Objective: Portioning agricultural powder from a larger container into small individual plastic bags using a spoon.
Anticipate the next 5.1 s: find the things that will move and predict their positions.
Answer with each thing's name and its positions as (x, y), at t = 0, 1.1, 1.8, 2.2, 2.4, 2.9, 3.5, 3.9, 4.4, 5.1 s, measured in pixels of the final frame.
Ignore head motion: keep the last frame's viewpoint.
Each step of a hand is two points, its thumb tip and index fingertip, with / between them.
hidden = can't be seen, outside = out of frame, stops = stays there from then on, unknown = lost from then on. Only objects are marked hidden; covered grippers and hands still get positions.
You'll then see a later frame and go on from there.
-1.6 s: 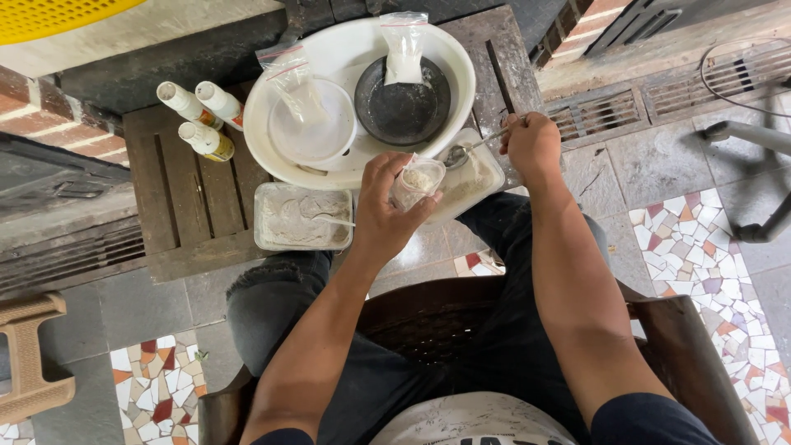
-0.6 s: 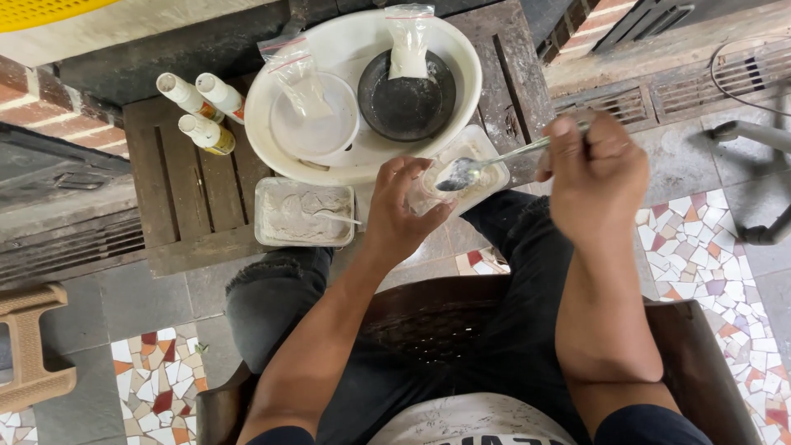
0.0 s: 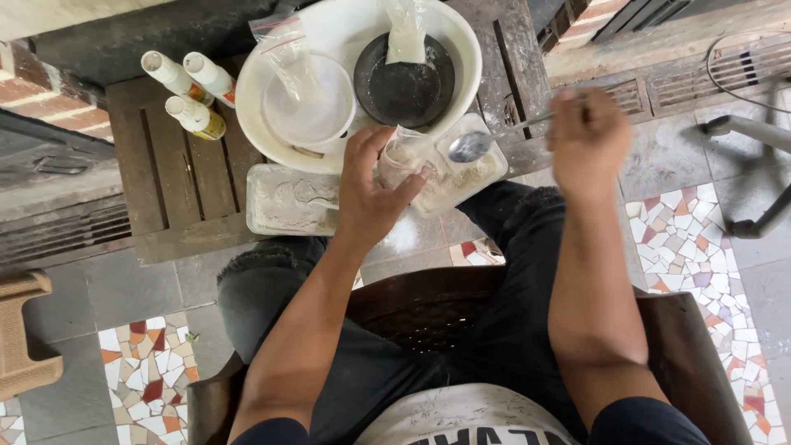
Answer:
metal spoon: (509, 130) (469, 146) (468, 141) (476, 140) (501, 136) (532, 139) (482, 159) (493, 139) (481, 141) (475, 136)
small clear zip bag of powder: (403, 158) (409, 163) (427, 176) (404, 160) (409, 164) (426, 172) (425, 171) (393, 154) (401, 160) (402, 161)
left hand: (426, 178)/(399, 137) (430, 183)/(400, 139) (443, 197)/(422, 150) (424, 182)/(394, 135) (432, 185)/(404, 136) (440, 193)/(425, 147) (442, 192)/(422, 148) (417, 170)/(388, 132) (424, 179)/(394, 137) (424, 181)/(395, 137)
right hand: (570, 97)/(548, 115) (493, 123)/(487, 142) (495, 120)/(487, 136) (508, 115)/(498, 132) (544, 110)/(527, 123) (603, 97)/(579, 122) (517, 165)/(513, 173) (540, 105)/(525, 130) (508, 118)/(505, 137) (505, 113)/(494, 128)

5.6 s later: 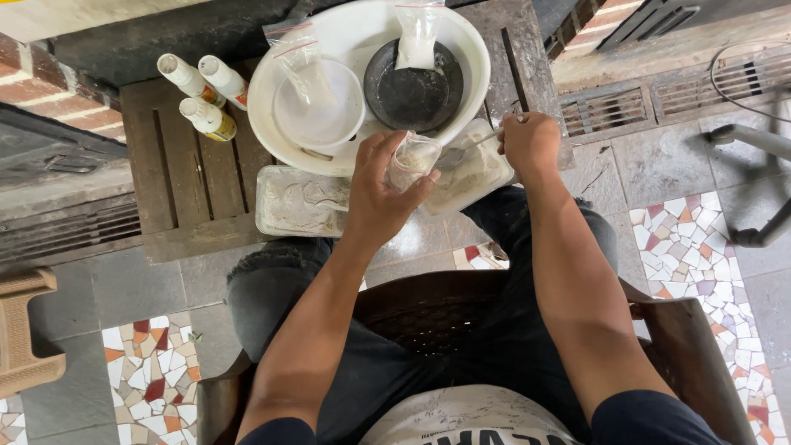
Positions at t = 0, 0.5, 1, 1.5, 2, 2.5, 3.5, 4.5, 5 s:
metal spoon: (478, 141) (485, 138) (537, 127) (471, 173) (517, 134) (489, 139) (493, 139) (487, 136) (499, 138)
small clear zip bag of powder: (412, 161) (413, 160) (418, 165) (431, 173) (400, 152) (408, 158) (482, 239) stops
left hand: (435, 180)/(407, 137) (435, 180)/(406, 137) (439, 179)/(417, 137) (453, 187)/(429, 149) (423, 170)/(396, 133) (431, 178)/(402, 136) (496, 255)/(494, 216) (492, 249)/(483, 222) (492, 256)/(492, 216)
right hand: (513, 120)/(501, 138) (516, 115)/(505, 131) (598, 91)/(577, 114) (486, 174)/(483, 179) (571, 101)/(549, 120) (523, 115)/(513, 138) (527, 118)/(515, 133) (520, 113)/(507, 126) (539, 113)/(524, 126)

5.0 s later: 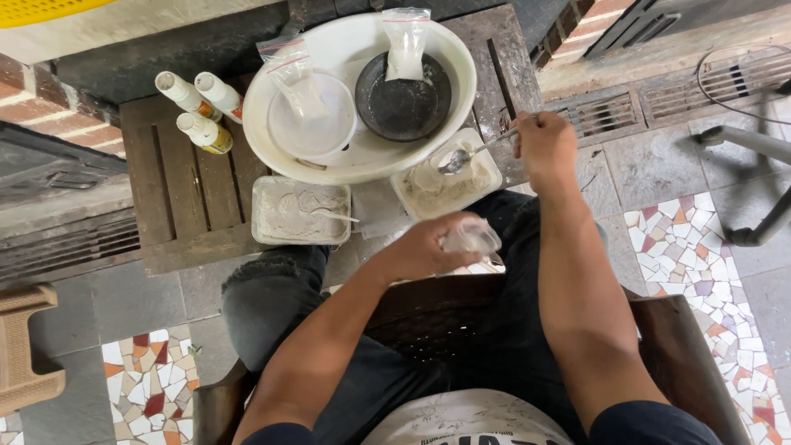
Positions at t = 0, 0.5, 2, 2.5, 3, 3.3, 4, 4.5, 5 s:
metal spoon: (487, 145) (529, 137) (453, 154) (447, 155) (450, 152) (476, 148) (471, 150) (512, 125) (492, 137)
small clear zip bag of powder: (468, 240) (428, 186) (382, 156) (381, 154) (388, 156) (397, 160) (424, 170) (394, 153) (395, 158)
left hand: (481, 258)/(481, 220) (443, 206)/(432, 164) (409, 177)/(381, 134) (407, 176)/(379, 133) (413, 180)/(383, 134) (417, 183)/(392, 138) (435, 188)/(420, 145) (418, 172)/(395, 136) (415, 178)/(393, 138)
right hand: (525, 120)/(511, 133) (594, 92)/(580, 117) (479, 129)/(481, 149) (470, 132)/(469, 151) (477, 126)/(473, 145) (511, 118)/(500, 134) (504, 127)/(492, 142) (577, 99)/(549, 116) (527, 115)/(522, 131)

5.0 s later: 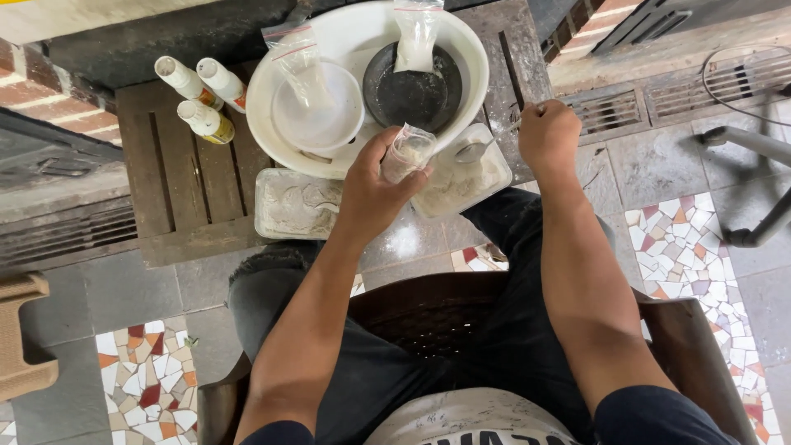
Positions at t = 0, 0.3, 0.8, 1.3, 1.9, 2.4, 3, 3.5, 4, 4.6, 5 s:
metal spoon: (499, 132) (498, 136) (497, 133) (493, 136) (487, 136) (530, 125) (480, 141) (485, 147) (466, 152) (465, 146) (510, 134)
small clear zip bag of powder: (407, 153) (408, 155) (410, 156) (412, 156) (417, 154) (423, 150) (429, 151) (407, 135) stops
left hand: (427, 175)/(404, 132) (430, 175)/(404, 133) (431, 178)/(405, 136) (430, 180)/(407, 138) (434, 176)/(415, 134) (438, 169)/(422, 127) (448, 168)/(430, 129) (433, 151)/(406, 119) (432, 159)/(407, 124) (431, 159)/(406, 120) (430, 156)/(402, 118)
right hand: (537, 111)/(531, 127) (535, 111)/(533, 132) (528, 110)/(518, 132) (525, 112)/(515, 136) (525, 114)/(513, 128) (581, 101)/(565, 112) (503, 133)/(503, 148) (521, 116)/(508, 129) (494, 128)/(489, 143) (496, 121)/(486, 138) (553, 109)/(534, 122)

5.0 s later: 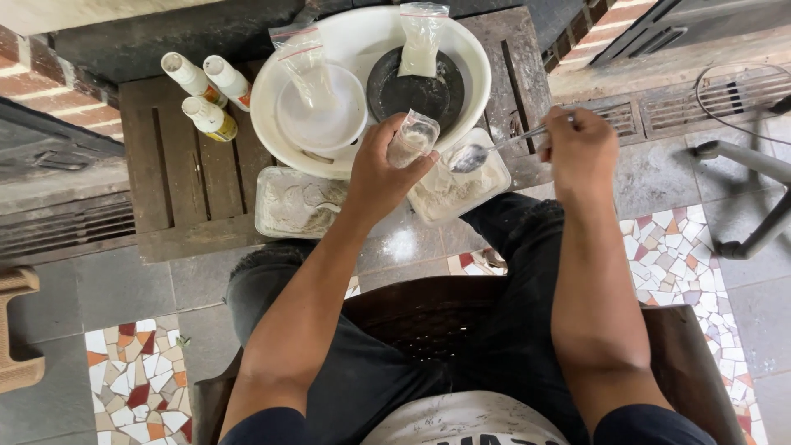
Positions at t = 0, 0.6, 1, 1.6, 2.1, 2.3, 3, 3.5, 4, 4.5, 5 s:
metal spoon: (513, 140) (481, 150) (523, 130) (481, 153) (479, 151) (478, 147) (479, 146) (520, 137) (487, 144) (526, 129) (482, 149)
small clear zip bag of powder: (412, 140) (428, 152) (413, 141) (414, 142) (417, 144) (416, 144) (417, 144) (417, 144) (432, 159) (422, 146) (423, 145)
left hand: (434, 159)/(408, 121) (449, 170)/(429, 133) (435, 158)/(411, 126) (439, 158)/(410, 126) (439, 160)/(414, 127) (441, 161)/(414, 126) (439, 161)/(413, 126) (440, 162)/(414, 124) (453, 180)/(436, 141) (442, 165)/(418, 128) (443, 172)/(417, 128)
right hand: (555, 117)/(536, 130) (497, 146)/(496, 157) (580, 103)/(556, 120) (510, 132)/(506, 144) (510, 131)/(504, 145) (511, 129)/(502, 140) (512, 121)/(500, 134) (570, 112)/(550, 128) (528, 122)/(514, 141) (578, 105)/(557, 123) (498, 134)/(509, 138)

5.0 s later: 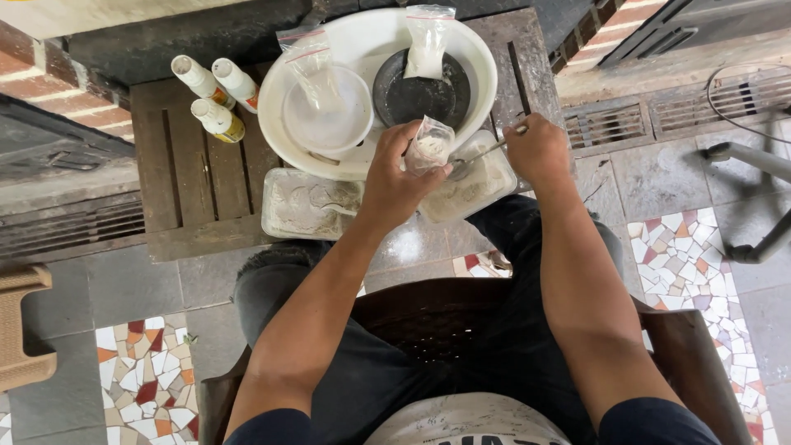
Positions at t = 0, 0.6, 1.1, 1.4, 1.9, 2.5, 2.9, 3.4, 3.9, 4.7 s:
metal spoon: (488, 150) hidden hidden hidden hidden hidden (465, 162) (465, 162) hidden hidden
small clear zip bag of powder: (429, 146) (433, 143) (443, 146) (449, 154) (443, 147) (442, 146) (454, 126) (481, 112) (449, 133) (453, 114)
left hand: (448, 173)/(423, 129) (455, 173)/(427, 125) (463, 180)/(438, 130) (462, 181)/(438, 143) (468, 180)/(433, 143) (468, 179)/(432, 144) (473, 192)/(431, 131) (446, 158)/(417, 125) (401, 140)/(432, 140) (412, 136)/(429, 127)
right hand: (504, 135)/(515, 138) (463, 140)/(465, 112) (451, 159)/(450, 166) (453, 170)/(471, 157) (458, 140)/(476, 151) (456, 140)/(469, 146) (482, 110)/(490, 119) (497, 94)/(510, 104) (461, 121)/(474, 129) (473, 94)/(477, 109)

